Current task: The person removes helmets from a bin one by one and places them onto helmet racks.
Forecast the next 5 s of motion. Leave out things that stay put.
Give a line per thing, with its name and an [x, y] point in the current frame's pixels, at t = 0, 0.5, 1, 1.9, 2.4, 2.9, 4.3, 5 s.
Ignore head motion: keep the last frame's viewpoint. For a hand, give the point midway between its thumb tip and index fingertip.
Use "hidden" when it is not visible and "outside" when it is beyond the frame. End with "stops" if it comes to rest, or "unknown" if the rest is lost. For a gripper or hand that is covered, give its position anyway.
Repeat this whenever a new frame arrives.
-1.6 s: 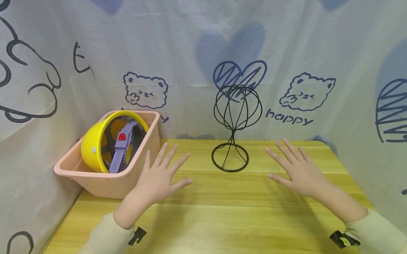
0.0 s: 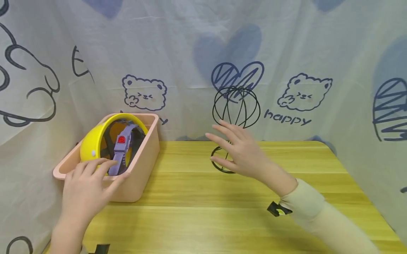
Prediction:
left hand: [125, 168] [109, 175] stops
right hand: [207, 145] [189, 144] [169, 146] [147, 152] [138, 143] [127, 140] [116, 139] [122, 140]

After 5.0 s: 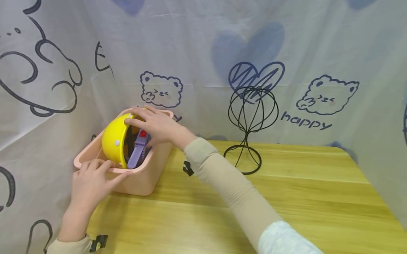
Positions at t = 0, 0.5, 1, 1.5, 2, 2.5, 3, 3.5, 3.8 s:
yellow hard hat: [129, 140] [132, 139] [130, 137] [130, 131] [129, 127] [131, 117] [135, 105] [140, 94] [146, 88]
right hand: [139, 135] [144, 135] [145, 136] [145, 132] [148, 129] [152, 121] [155, 113] [162, 104] [167, 99]

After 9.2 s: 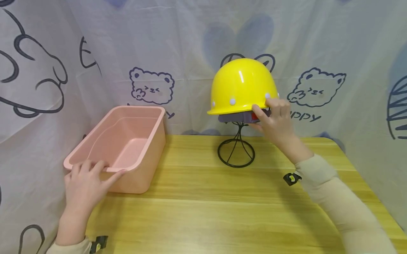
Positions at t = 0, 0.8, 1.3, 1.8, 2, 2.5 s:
yellow hard hat: [244, 90] [246, 94] [248, 98] stops
left hand: [119, 168] [119, 168] [119, 172] [119, 171] [121, 170] [132, 161]
right hand: [247, 114] [248, 131] [251, 138] [254, 142] [258, 144] [275, 145]

